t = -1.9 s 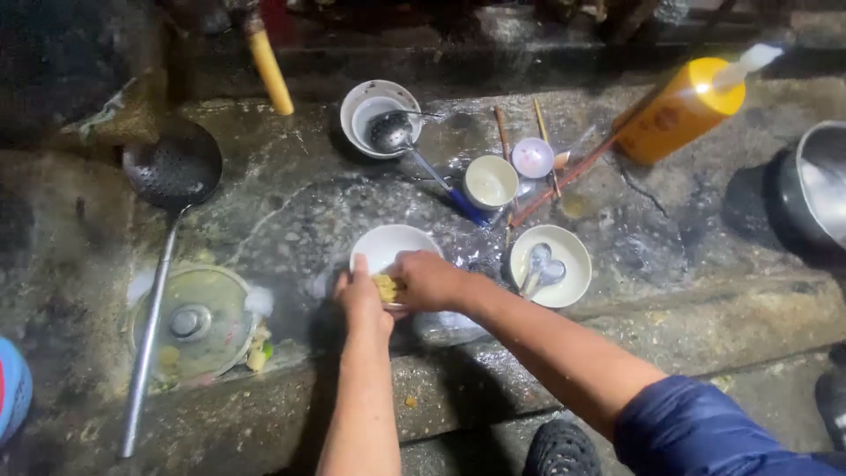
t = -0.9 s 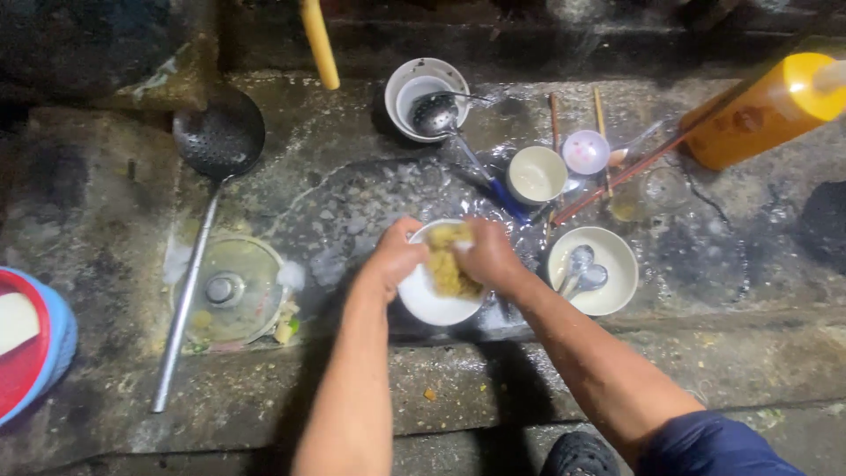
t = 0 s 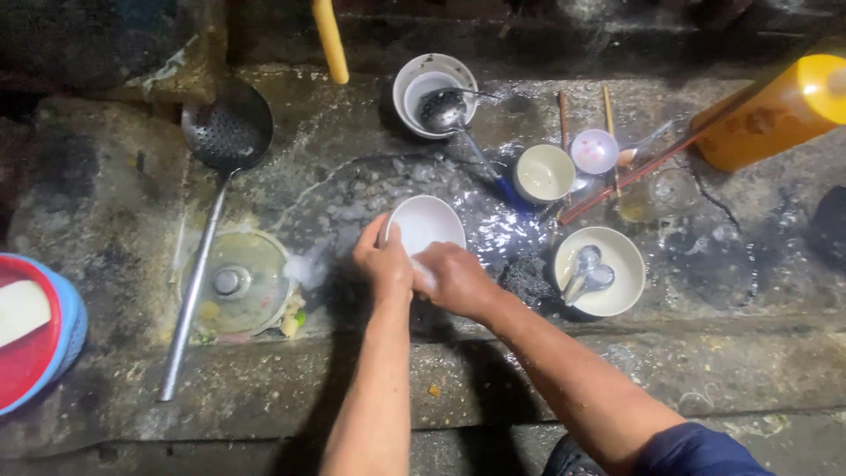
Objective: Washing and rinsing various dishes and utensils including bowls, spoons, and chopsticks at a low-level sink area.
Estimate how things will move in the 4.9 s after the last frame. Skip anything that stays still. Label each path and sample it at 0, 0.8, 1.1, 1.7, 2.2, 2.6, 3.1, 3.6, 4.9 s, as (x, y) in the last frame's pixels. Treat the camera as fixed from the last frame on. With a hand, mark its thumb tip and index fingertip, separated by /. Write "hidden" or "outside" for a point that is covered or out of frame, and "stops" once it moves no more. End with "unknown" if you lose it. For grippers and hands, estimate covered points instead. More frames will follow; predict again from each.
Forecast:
white bowl: (424, 235) (448, 249) (425, 245) (424, 221) (425, 226) stops
yellow scrubbing cloth: (423, 275) (448, 217) (459, 193) (587, 257) (579, 262) (575, 257) (501, 259) (492, 241) (471, 251)
metal soup spoon: (594, 280) (594, 280) (594, 280) (582, 284) (577, 263) (573, 246) (481, 278) (481, 270) (452, 218)
left hand: (397, 222)/(388, 215) (432, 254)/(437, 242) (403, 239)/(419, 236) (416, 255)/(385, 249) (411, 246)/(371, 240) (553, 252)/(538, 251) (476, 237)/(481, 260) (463, 246)/(483, 273) (471, 213)/(461, 206)
right hand: (409, 275)/(414, 268) (469, 206)/(455, 203) (460, 189)/(458, 182) (567, 256)/(596, 274) (565, 271)/(584, 266) (565, 269)/(578, 254) (490, 272)/(495, 236) (474, 253)/(483, 224) (455, 260)/(472, 242)

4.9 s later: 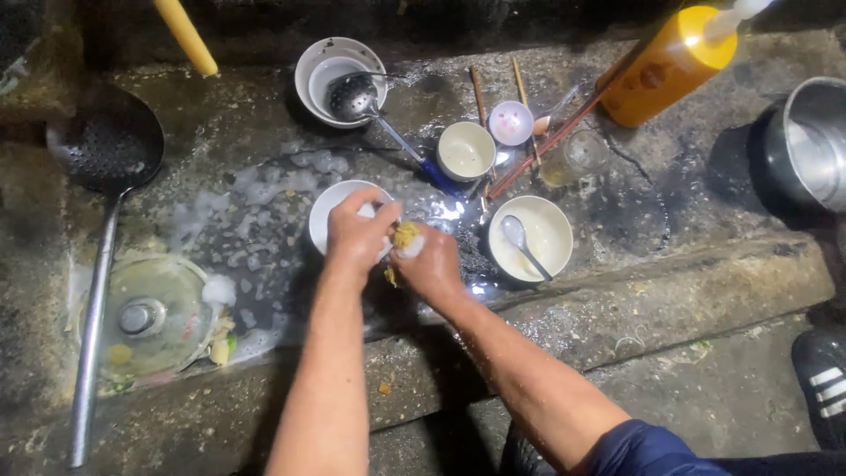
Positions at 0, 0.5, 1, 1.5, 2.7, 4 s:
yellow scrubbing cloth: (403, 242) (467, 245) (523, 237) (492, 262) (453, 248) (539, 89)
metal soup spoon: (373, 212) (362, 223) (351, 225) stops
metal soup spoon: (520, 241) (520, 241) (510, 224) (495, 236) (377, 213) (362, 226)
metal soup spoon: (560, 104) (560, 104) (560, 104) (560, 104) (560, 104) (536, 78)
left hand: (394, 203)/(384, 197) (345, 200)/(343, 200) (423, 209)/(418, 201) (480, 240)/(484, 245) (377, 214)/(378, 214) (363, 271)/(361, 263)
right hand: (388, 254)/(404, 233) (450, 264)/(459, 241) (513, 259)/(527, 242) (478, 265)/(495, 260) (434, 268)/(440, 240) (534, 84)/(543, 77)

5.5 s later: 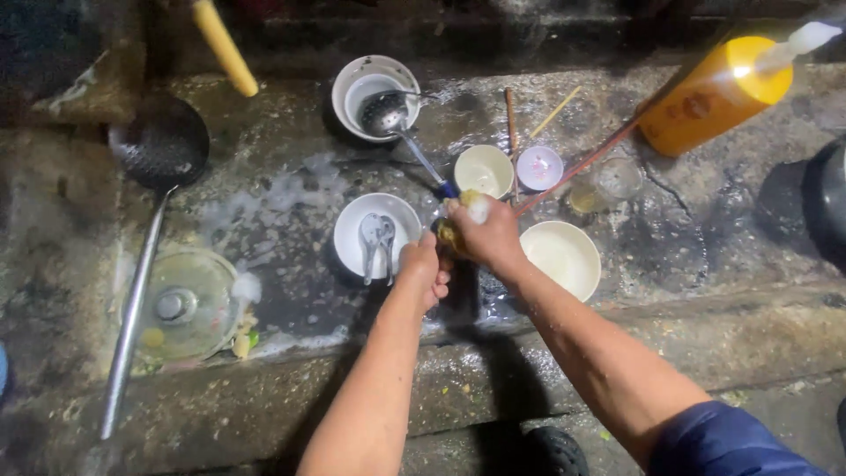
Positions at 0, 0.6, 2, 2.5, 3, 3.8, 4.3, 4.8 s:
yellow scrubbing cloth: (465, 214) (437, 240) (431, 245) (436, 240) (466, 214) (514, 201) (536, 171) (438, 283)
metal soup spoon: (438, 242) (423, 251) (404, 240) (378, 234) (403, 232) (379, 229) (375, 245) (375, 245)
metal soup spoon: (507, 223) (507, 223) (507, 223) (507, 223) hidden hidden (524, 187) (423, 283)
left hand: (426, 233)/(436, 245) (426, 233)/(437, 268) (396, 233)/(401, 240) (370, 236)/(375, 231) (402, 247)/(399, 234) (398, 251)/(393, 241) (432, 233)/(429, 222) (428, 257)/(436, 258)
right hand: (449, 207)/(462, 206) (432, 262)/(427, 224) (419, 273)/(423, 241) (419, 263)/(429, 231) (459, 228)/(468, 209) (517, 210)/(513, 206) (521, 193)/(531, 179) (429, 301)/(422, 270)

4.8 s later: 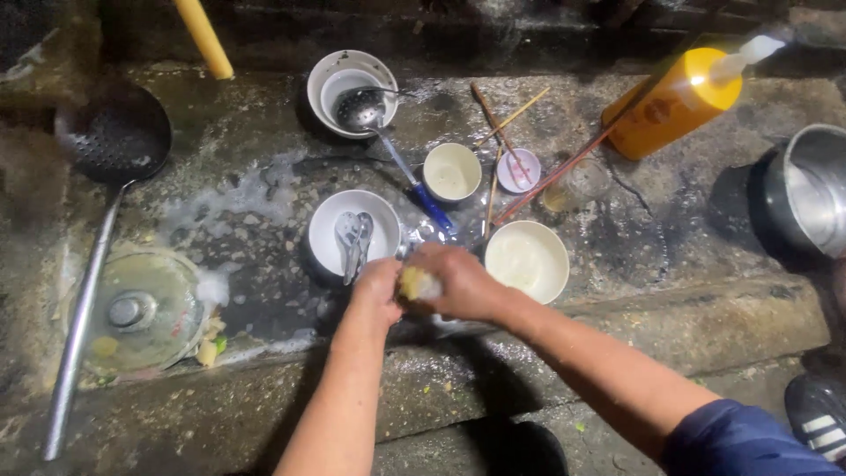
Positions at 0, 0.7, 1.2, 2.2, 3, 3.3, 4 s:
yellow scrubbing cloth: (416, 284) (406, 244) (403, 229) (384, 228) (451, 238) (542, 227) (535, 261)
metal soup spoon: (398, 286) (402, 283) (389, 273) (360, 240) (363, 228) (366, 222) (361, 253)
left hand: (404, 259)/(412, 260) (416, 254)/(426, 262) (394, 244)/(398, 251) (363, 226)/(354, 220) (367, 185)/(349, 204) (380, 217)/(360, 219) (425, 287)/(426, 292)
right hand: (407, 303)/(400, 271) (403, 263)/(394, 221) (397, 255)/(392, 206) (372, 237)/(378, 222) (452, 256)/(456, 239) (535, 246)/(539, 235) (500, 200)/(503, 201)

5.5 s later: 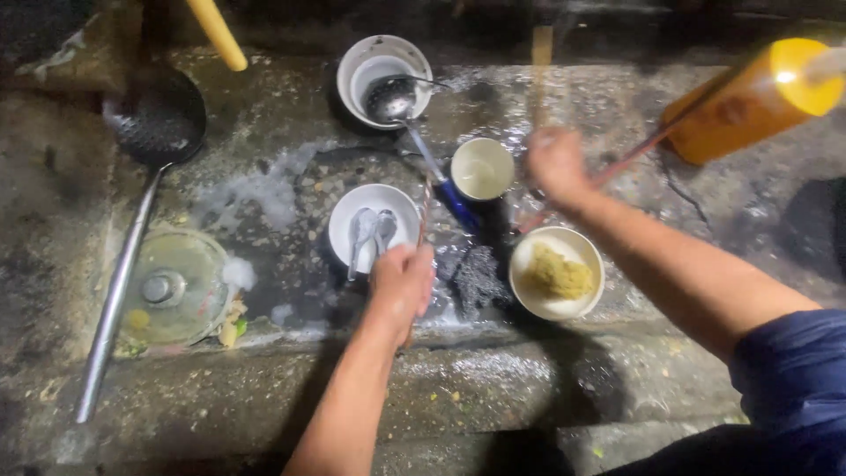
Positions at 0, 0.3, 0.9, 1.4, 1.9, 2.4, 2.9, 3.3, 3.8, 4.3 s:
yellow scrubbing cloth: (559, 272) (559, 272) (544, 277) (484, 238) (554, 180) (516, 160) (445, 189) (402, 207) (436, 227) (452, 234)
bunch of wooden chopsticks: (542, 99) (409, 182) (447, 254) (477, 266) (477, 245) (476, 226) (388, 193) (341, 174) (334, 228) (267, 183)
left hand: (430, 253)/(434, 275) (442, 194)/(435, 206) (445, 295)/(442, 290) (483, 278)/(482, 283) (470, 273)/(471, 285) (484, 240)/(488, 267) (405, 203)/(427, 222) (374, 186)/(391, 186) (258, 201)/(300, 199) (284, 169)/(310, 182)
right hand: (528, 141)/(525, 149) (428, 250)/(424, 240) (537, 290)/(536, 266) (470, 252)/(469, 227) (532, 169)/(541, 181) (487, 167)/(506, 168) (422, 191)/(424, 186) (388, 243)/(393, 219) (428, 260)/(426, 239) (438, 258)/(437, 244)

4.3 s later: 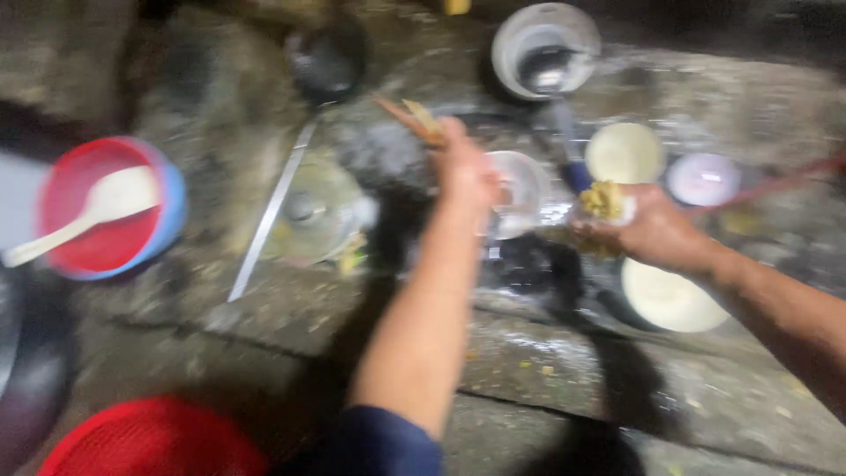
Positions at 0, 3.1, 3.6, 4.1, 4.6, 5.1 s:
yellow scrubbing cloth: (603, 208) hidden (599, 216) (572, 258) (578, 265) (588, 251)
bunch of wooden chopsticks: (426, 130) (487, 189) stops
clear drinking glass: (764, 214) hidden (573, 232) (573, 251) (576, 262) (581, 249)
right hand: (578, 229)/(577, 216) (522, 203)/(532, 216) (617, 237)/(612, 202) (614, 280)/(609, 277) (620, 301)/(603, 301) (608, 301)/(591, 280)

